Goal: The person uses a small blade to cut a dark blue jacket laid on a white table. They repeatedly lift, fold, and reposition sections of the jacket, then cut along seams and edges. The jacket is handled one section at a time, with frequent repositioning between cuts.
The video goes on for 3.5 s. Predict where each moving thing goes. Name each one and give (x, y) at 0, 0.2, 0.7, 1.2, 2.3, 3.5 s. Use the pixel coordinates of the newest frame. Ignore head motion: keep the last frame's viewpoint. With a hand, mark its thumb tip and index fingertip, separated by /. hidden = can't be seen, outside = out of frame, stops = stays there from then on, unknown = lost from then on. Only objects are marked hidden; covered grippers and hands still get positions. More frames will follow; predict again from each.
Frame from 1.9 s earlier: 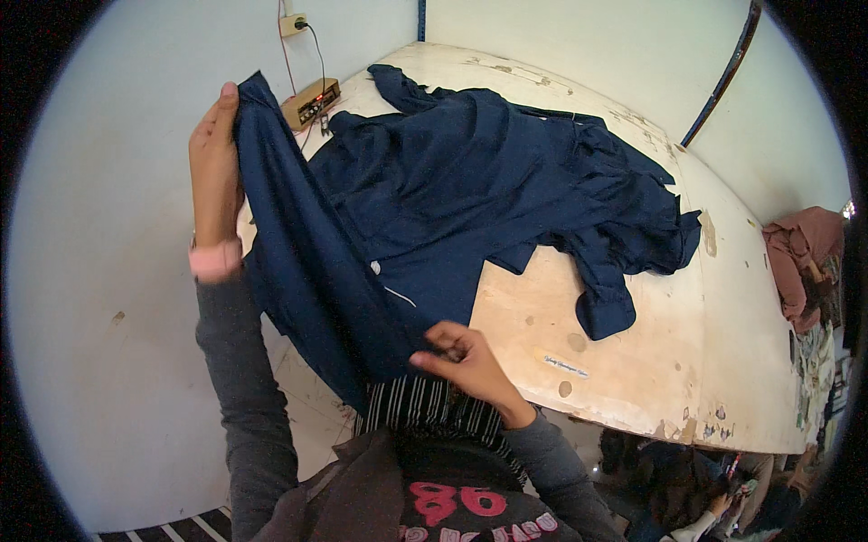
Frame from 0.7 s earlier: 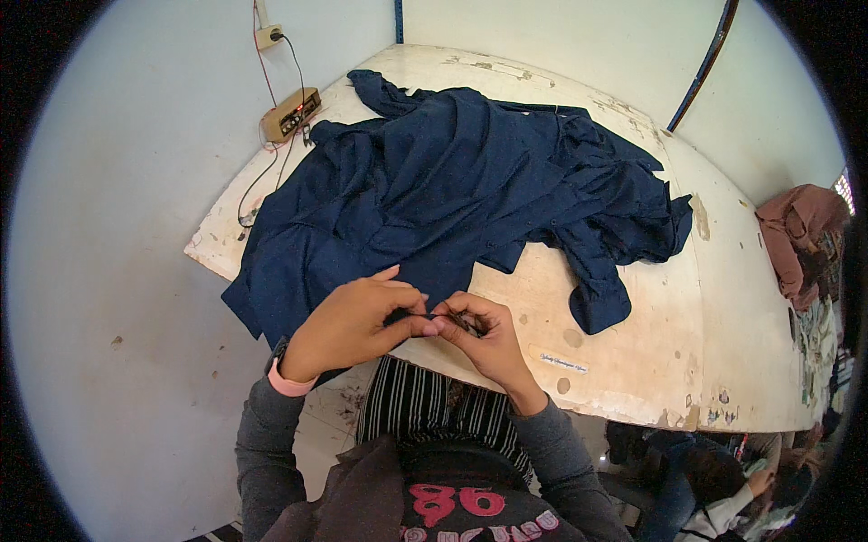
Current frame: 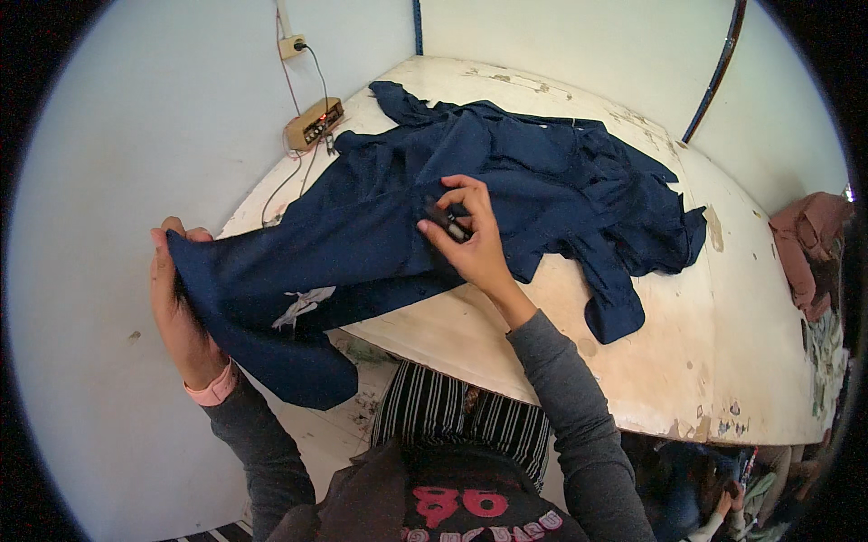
dark blue jacket with white flower: (400, 237) (395, 235) (389, 234) (403, 238) (399, 240) (445, 238)
small thread snips: (446, 224) (430, 207) (442, 240) (511, 252) (487, 316) (720, 248)
left hand: (150, 234)/(181, 234) (149, 243)/(174, 234) (290, 275)/(289, 265) (463, 330)/(429, 330) (439, 333)/(417, 335) (275, 338)/(266, 323)
right hand: (421, 225)/(434, 205) (394, 214)/(399, 178) (407, 249)/(406, 249) (474, 269)/(470, 271) (463, 317)/(482, 307) (699, 219)/(702, 203)

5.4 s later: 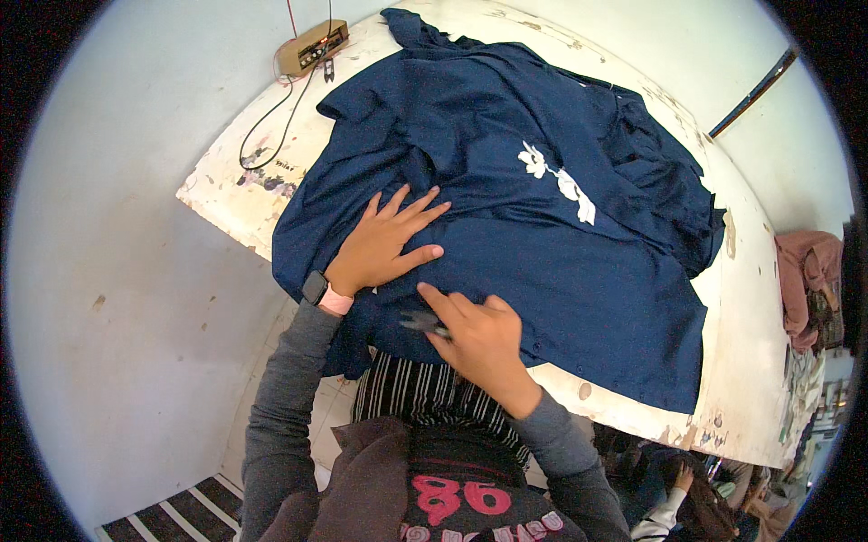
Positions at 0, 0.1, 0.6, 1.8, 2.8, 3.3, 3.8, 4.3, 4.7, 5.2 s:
small thread snips: (431, 325) (425, 322) (465, 296) (503, 320) (493, 307) (520, 312) (546, 317) (523, 328) (516, 328) (567, 363)
right hand: (451, 329)/(438, 305) (441, 322)/(425, 301) (467, 302)/(465, 283) (504, 325)/(506, 312) (494, 314)/(498, 299) unknown

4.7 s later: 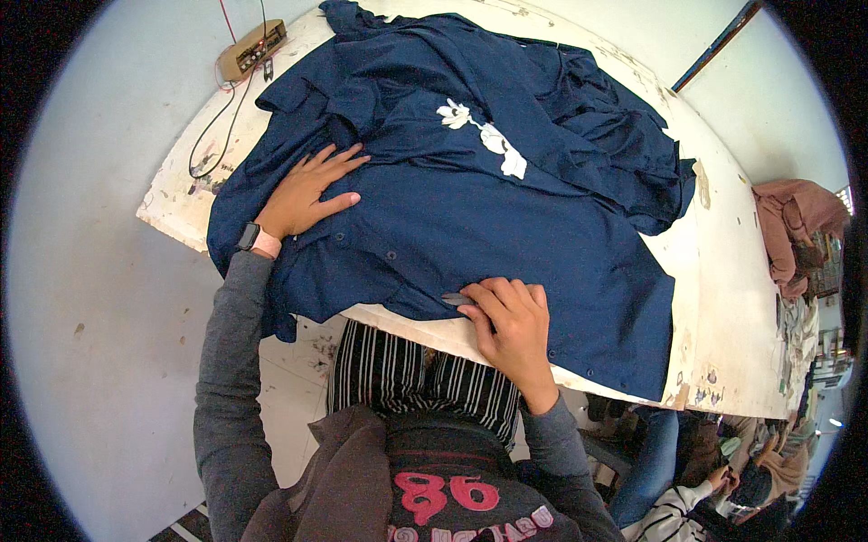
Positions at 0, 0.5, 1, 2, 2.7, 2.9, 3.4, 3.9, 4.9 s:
small thread snips: (464, 299) (527, 332) (535, 327) (482, 330) (503, 334) (487, 332) (533, 360) (562, 384) (570, 342)
right hand: (467, 308)/(470, 291) (528, 339)/(533, 322) (526, 333)/(534, 318) (486, 336)/(484, 321) (504, 343)/(508, 323) (491, 341)/(495, 324) (535, 366)/(539, 349) (540, 398)/(560, 365) (548, 348)/(571, 326)

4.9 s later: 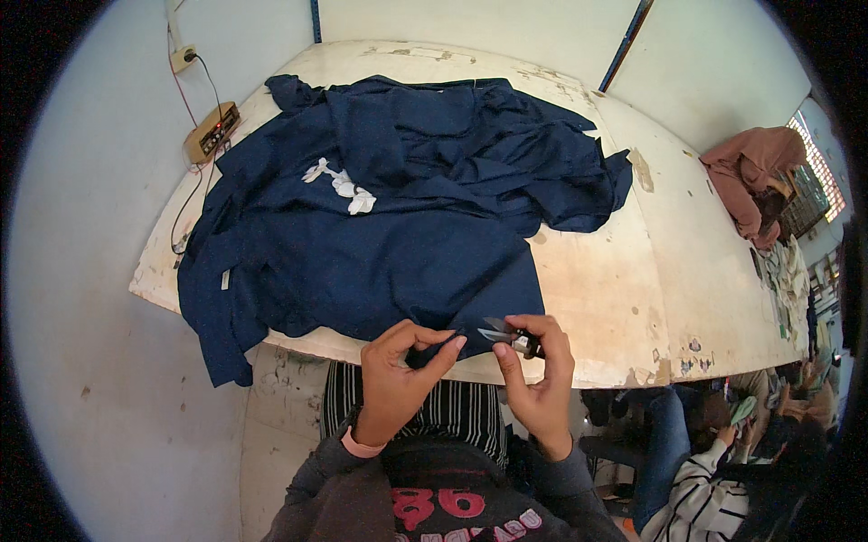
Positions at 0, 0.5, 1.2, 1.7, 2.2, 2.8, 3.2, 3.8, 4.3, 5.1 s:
dark blue jacket with white flower: (359, 244) (346, 257) (420, 273) (394, 273) (391, 270) (378, 283) (376, 288) (369, 286) (374, 287) (377, 289)
small thread snips: (511, 339) (529, 388) hidden hidden (563, 233) (464, 262) (469, 266) (491, 373) (446, 324) (474, 333)
left hand: (458, 345)/(451, 332) (495, 394)/(480, 373) (250, 324)/(236, 283) (216, 237)/(239, 228) (388, 292)/(381, 266) (420, 369)/(390, 325) (418, 343)/(400, 321) (398, 339)/(409, 332) (390, 333)/(408, 328) (390, 329)/(407, 325)
right hand: (493, 348)/(509, 324) (501, 387)/(509, 348) (803, 329)/(812, 325) (772, 258)/(775, 252) (549, 239)/(559, 229) (418, 269)/(424, 276) (430, 266)/(437, 270) (442, 364)/(451, 348) (447, 335)/(447, 309) (443, 336)/(449, 316)

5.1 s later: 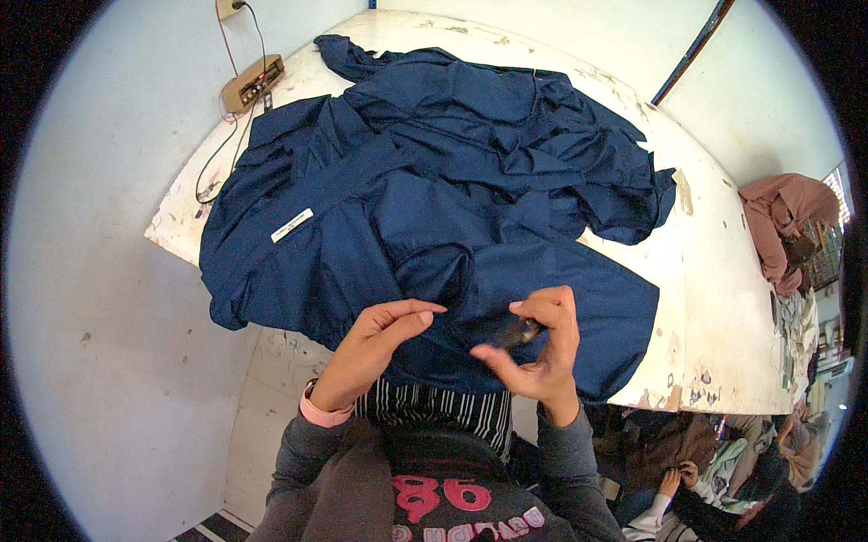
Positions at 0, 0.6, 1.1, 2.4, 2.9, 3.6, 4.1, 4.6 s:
dark blue jacket with white flower: (418, 271) (419, 274) (425, 272) (403, 282) (420, 276) (464, 233) (470, 255) (473, 248)
small thread snips: (517, 333) (527, 331) (552, 329) (583, 289) (669, 295) (742, 144) (621, 251) (476, 290)
left hand: (427, 315)/(443, 313) (442, 343)/(425, 323) (336, 307)/(327, 309) (330, 312)/(313, 291) (270, 298)/(260, 288) (302, 110)/(295, 91) (369, 235)/(374, 215) (412, 300)/(383, 276)
right hand: (483, 332)/(495, 312) (509, 317)/(505, 305) (555, 295)/(563, 298) (560, 264)/(564, 258) (653, 259)/(653, 254) (743, 147)/(745, 133) (590, 223)/(591, 218) (435, 292)/(443, 280)

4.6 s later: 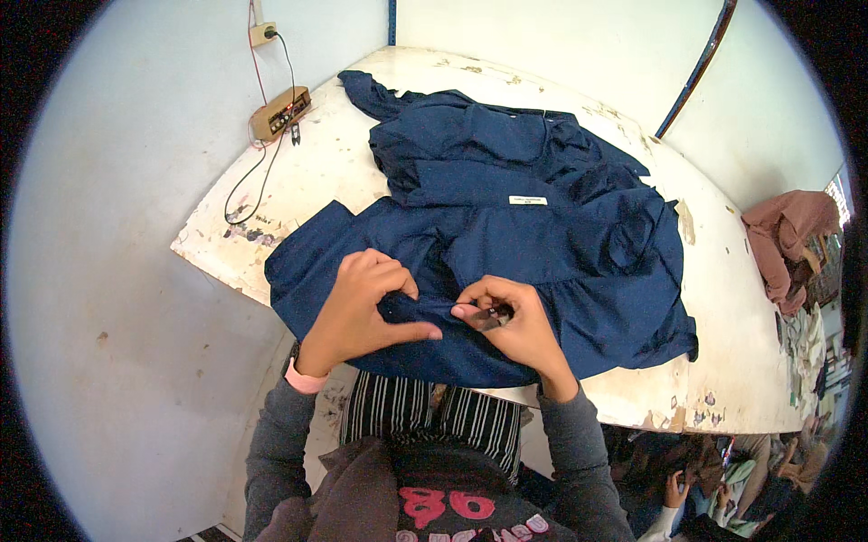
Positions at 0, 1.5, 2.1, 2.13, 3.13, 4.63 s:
dark blue jacket with white flower: (488, 278) (490, 282) (491, 295) (492, 295) (489, 291) (487, 304)
small thread snips: (491, 316) (514, 333) (527, 344) (520, 350) (498, 327) (472, 422)
left hand: (433, 323)/(407, 300) (443, 343)/(412, 317) (445, 333)/(423, 311) (445, 334)/(423, 313) (445, 345)/(435, 318) (429, 256)/(413, 270)
right hand: (453, 317)/(461, 306) (482, 335)/(488, 329) (490, 327)/(502, 310) (484, 336)/(495, 318) (475, 330)/(483, 315) (484, 428)/(473, 414)

